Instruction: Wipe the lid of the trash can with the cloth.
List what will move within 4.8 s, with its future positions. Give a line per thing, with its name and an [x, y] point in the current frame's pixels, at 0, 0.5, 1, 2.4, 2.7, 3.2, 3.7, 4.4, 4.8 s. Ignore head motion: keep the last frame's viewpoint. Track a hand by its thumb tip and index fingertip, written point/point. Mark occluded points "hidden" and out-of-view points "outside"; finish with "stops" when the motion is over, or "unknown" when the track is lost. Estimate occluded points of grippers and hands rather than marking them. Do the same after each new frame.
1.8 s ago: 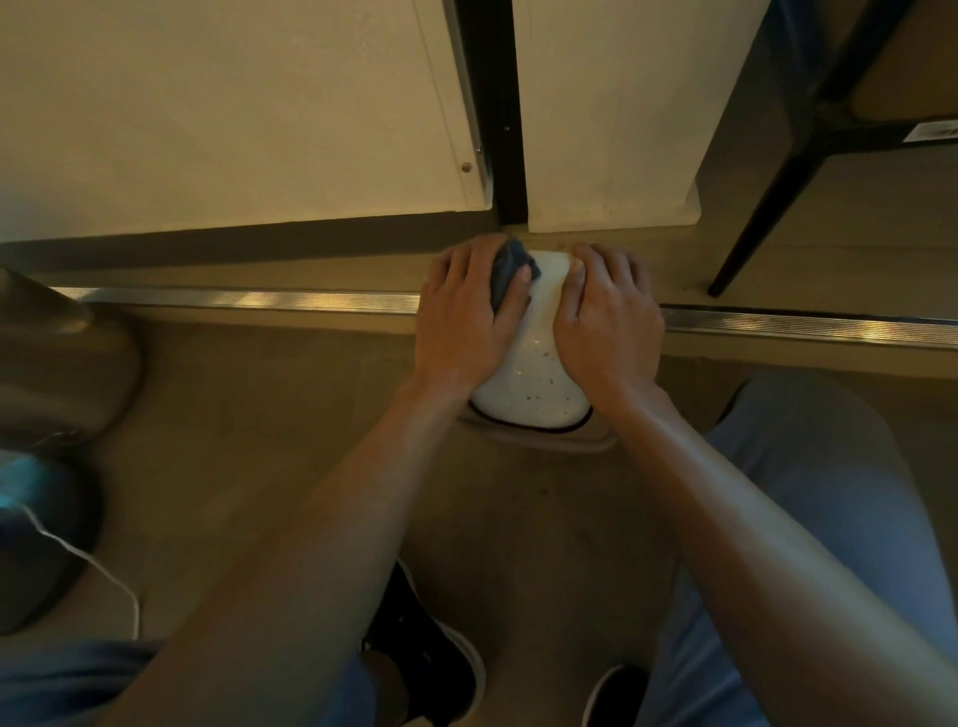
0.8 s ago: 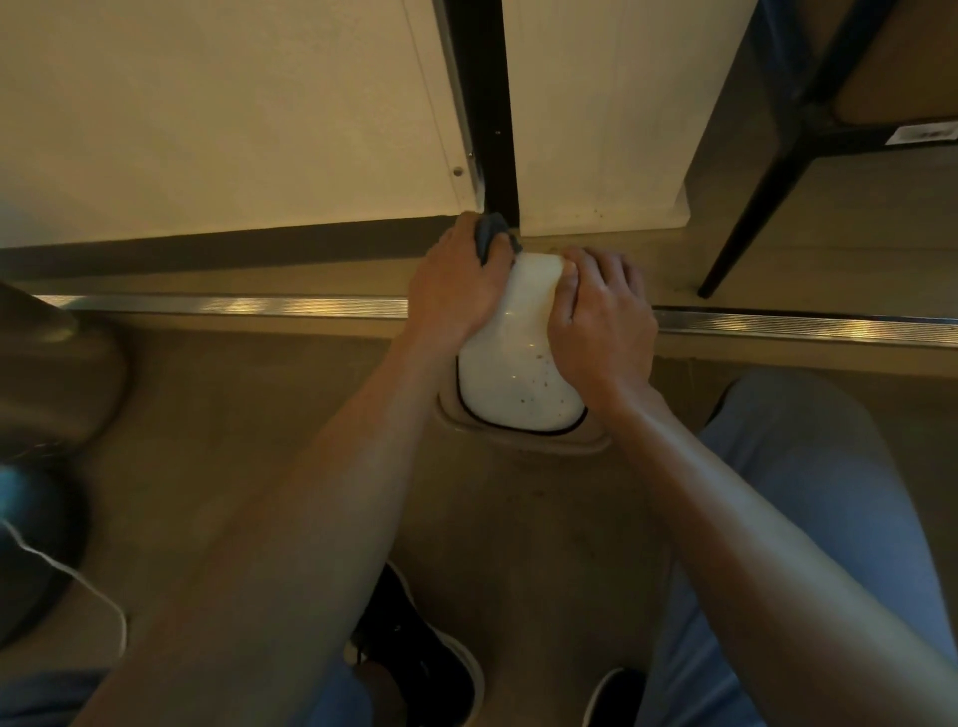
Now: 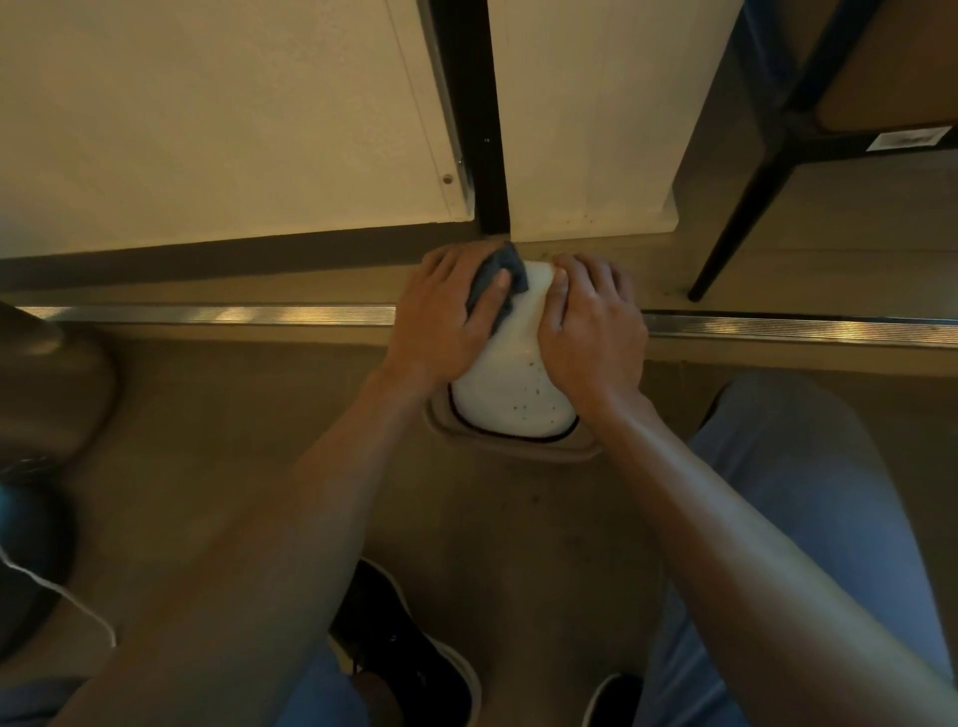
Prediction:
blue-gray cloth: [495, 279] [492, 275] [486, 272] [506, 267] [481, 301] [480, 318] [483, 321] [470, 287] [483, 314]
left hand: [499, 274]/[495, 255] [496, 265]/[492, 248] [489, 267]/[484, 253] [521, 273]/[494, 245] [490, 301]/[465, 269] [490, 330]/[467, 290] [509, 345]/[486, 302] [477, 287]/[455, 259] [498, 341]/[478, 296]

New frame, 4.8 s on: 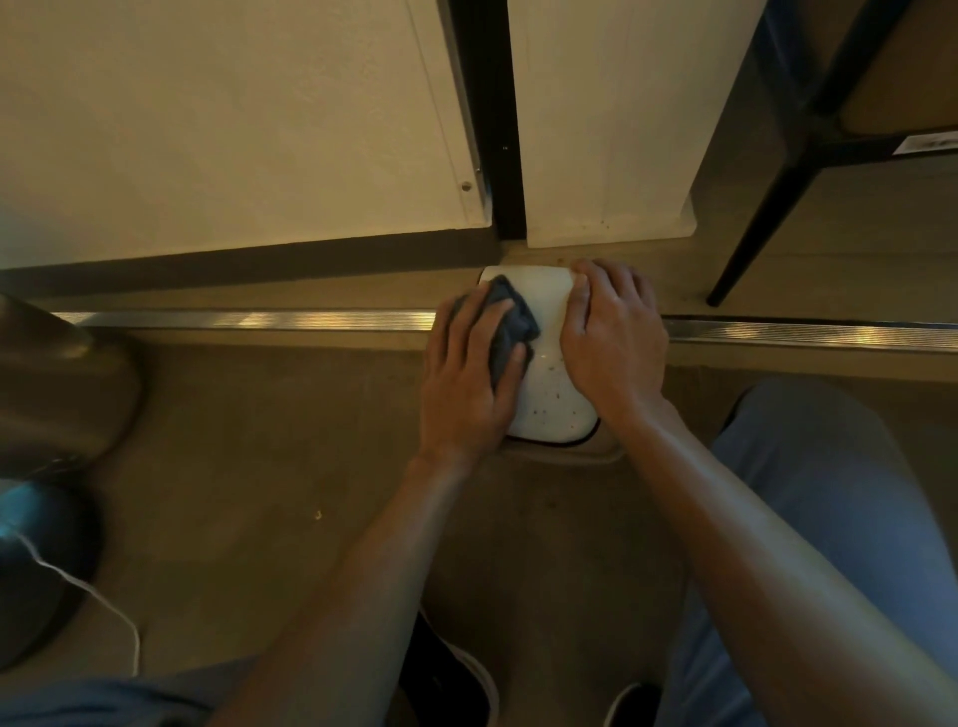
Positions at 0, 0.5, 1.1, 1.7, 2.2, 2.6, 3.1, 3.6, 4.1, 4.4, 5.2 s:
blue-gray cloth: [504, 319] [534, 257] [542, 257] [525, 251] [468, 321] [469, 285] [490, 265] [477, 344] [500, 305] [592, 303] [691, 345]
small trash can with white swing lid: [540, 361] [535, 362] [532, 362] [534, 361] [535, 359] [531, 356] [534, 352] [530, 351] [521, 359] [521, 359] [538, 359]
left hand: [519, 346]/[499, 301] [529, 234]/[523, 256] [551, 234]/[543, 254] [524, 228]/[530, 246] [475, 322]/[465, 301] [467, 279]/[470, 271] [491, 252]/[485, 239] [488, 362]/[473, 315] [510, 323]/[500, 247] [618, 335]/[608, 233] [541, 272]/[556, 264]
right hand: [586, 280]/[579, 269] [585, 280]/[579, 268] [587, 280]/[580, 268] [587, 281]/[582, 268] [585, 282]/[580, 268] [587, 280]/[583, 267] [590, 277]/[585, 265] [583, 277]/[578, 264] [616, 253]/[618, 220] [634, 275]/[602, 249] [740, 293]/[785, 268]

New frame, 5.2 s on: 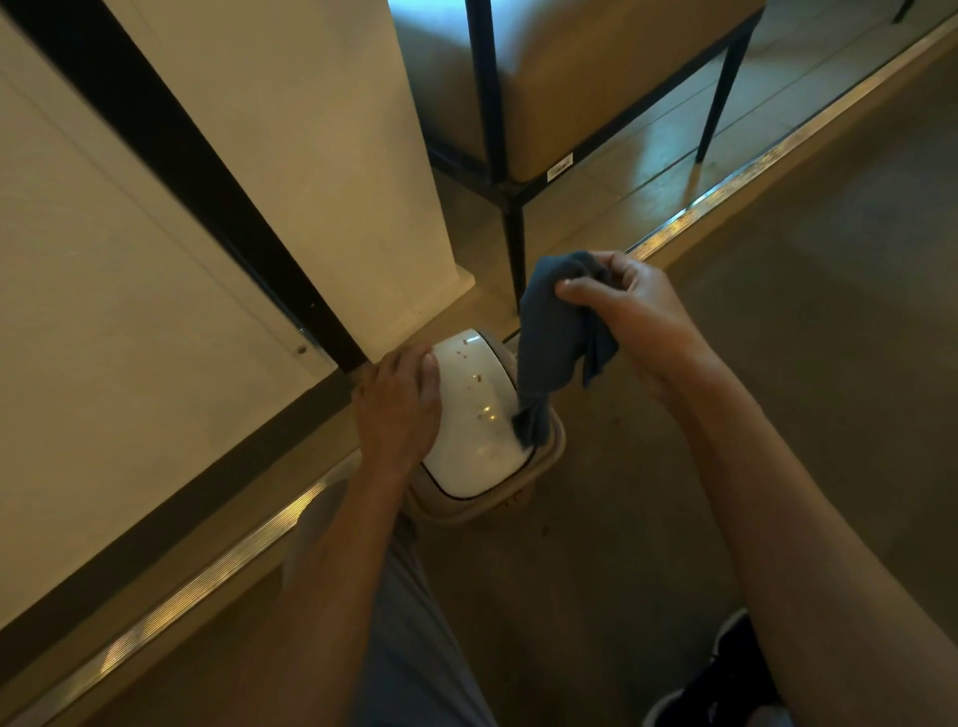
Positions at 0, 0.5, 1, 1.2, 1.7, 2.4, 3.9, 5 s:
blue-gray cloth: [560, 330] [495, 280] [451, 332] [448, 325] [435, 331] [443, 335] [501, 382] [496, 352]
right hand: [562, 285]/[568, 260] [485, 268]/[486, 225] [461, 348]/[452, 315] [441, 331]/[443, 318] [431, 313]/[441, 321] [444, 333]/[441, 330] [500, 397]/[511, 372] [495, 369]/[494, 344]

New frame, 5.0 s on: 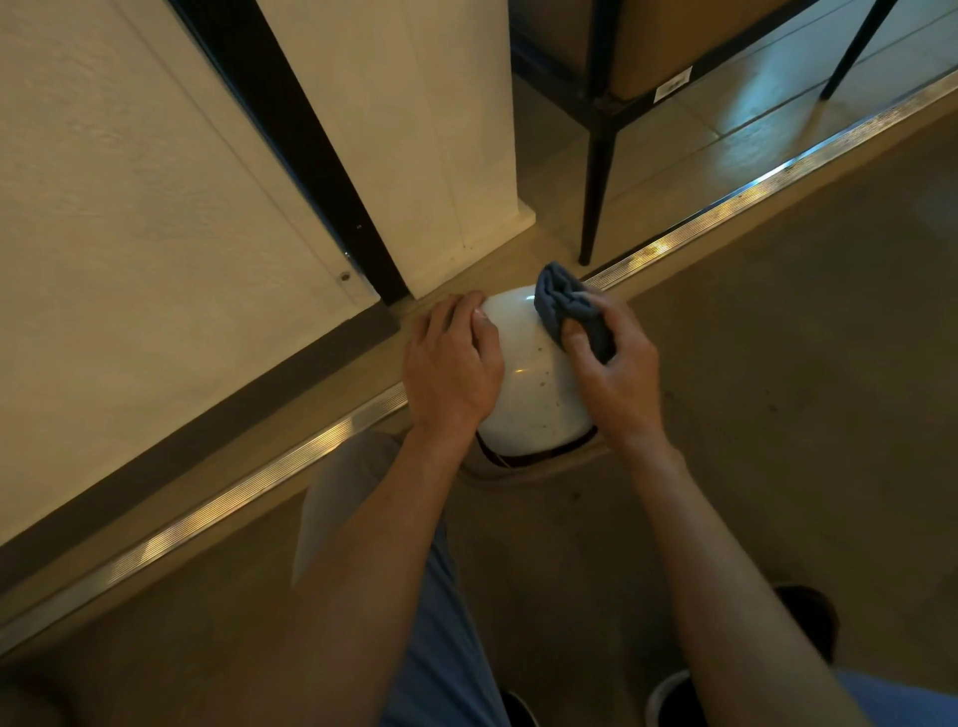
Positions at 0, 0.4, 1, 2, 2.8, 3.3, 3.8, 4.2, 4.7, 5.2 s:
blue-gray cloth: [570, 307] [560, 271] [615, 344] [628, 426] [625, 442] [570, 391] [544, 280] [527, 433] [528, 440] [570, 424]
right hand: [566, 327]/[569, 297] [559, 282]/[557, 269] [616, 341]/[598, 351] [632, 390]/[633, 383] [637, 407]/[650, 396] [557, 416]/[580, 391] [536, 293]/[558, 264] [533, 449]/[541, 428] [542, 457]/[540, 435] [587, 445]/[586, 419]

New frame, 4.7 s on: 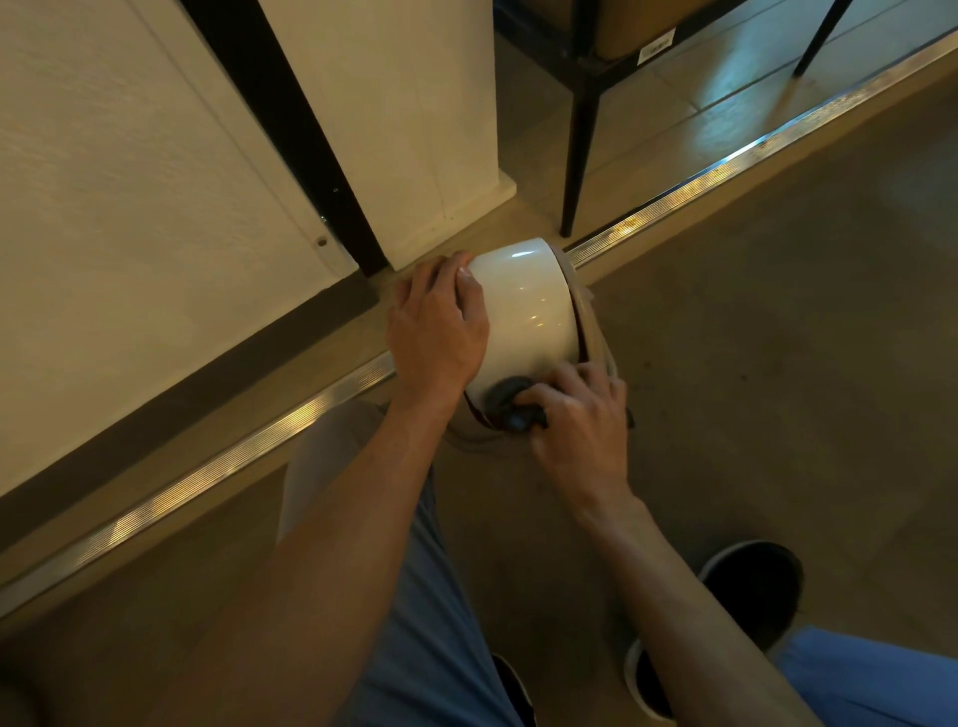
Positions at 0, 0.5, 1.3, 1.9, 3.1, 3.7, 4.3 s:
blue-gray cloth: [513, 403] [554, 386] [618, 347] [586, 273] [615, 386] [594, 397] [539, 388]
right hand: [527, 420]/[525, 398] [571, 407]/[571, 381] [612, 333]/[610, 321] [571, 267]/[568, 261] [611, 370]/[633, 358] [574, 390]/[605, 383] [533, 403]/[541, 382]

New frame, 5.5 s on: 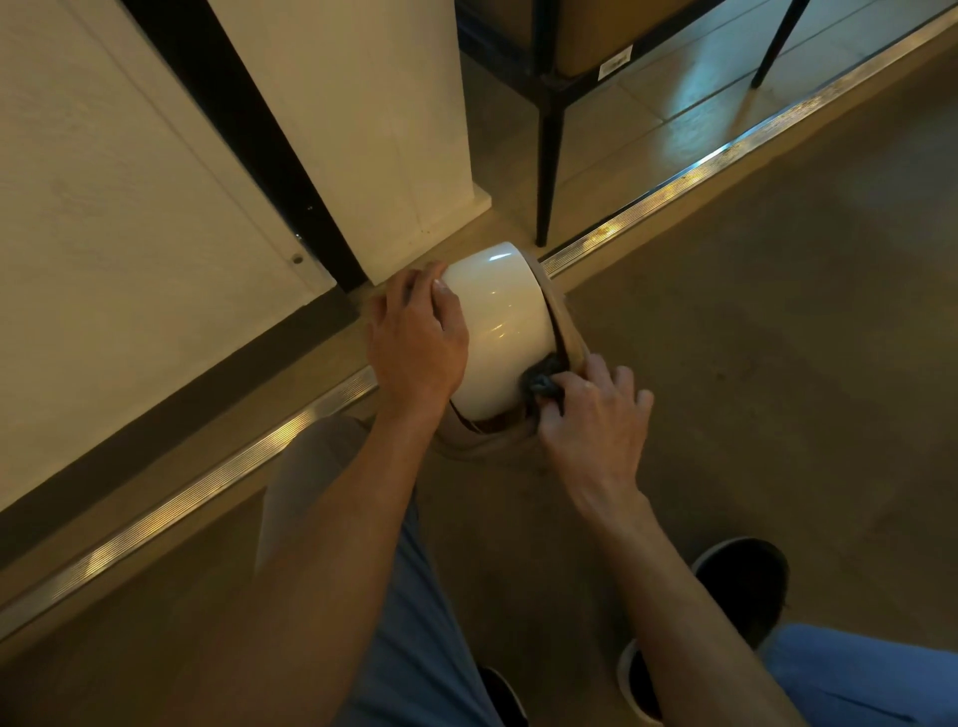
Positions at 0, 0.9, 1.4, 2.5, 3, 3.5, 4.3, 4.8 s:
blue-gray cloth: [543, 381] [530, 392] [526, 396] [561, 390] [495, 279] [471, 358] [515, 402] [498, 406]
small trash can with white swing lid: [488, 345] [489, 345] [490, 347] [488, 353] [503, 357] [503, 357] [497, 351] [497, 349]
left hand: [438, 288]/[437, 267] [438, 288]/[439, 267] [440, 288]/[441, 266] [446, 288]/[442, 267] [451, 244]/[473, 207] [468, 370]/[460, 320] [509, 422]/[519, 401] [489, 429]/[499, 405]
right hand: [550, 395]/[551, 386] [533, 406]/[536, 400] [529, 408]/[532, 402] [574, 359]/[560, 341] [515, 216]/[507, 217] [496, 281]/[490, 261] stops

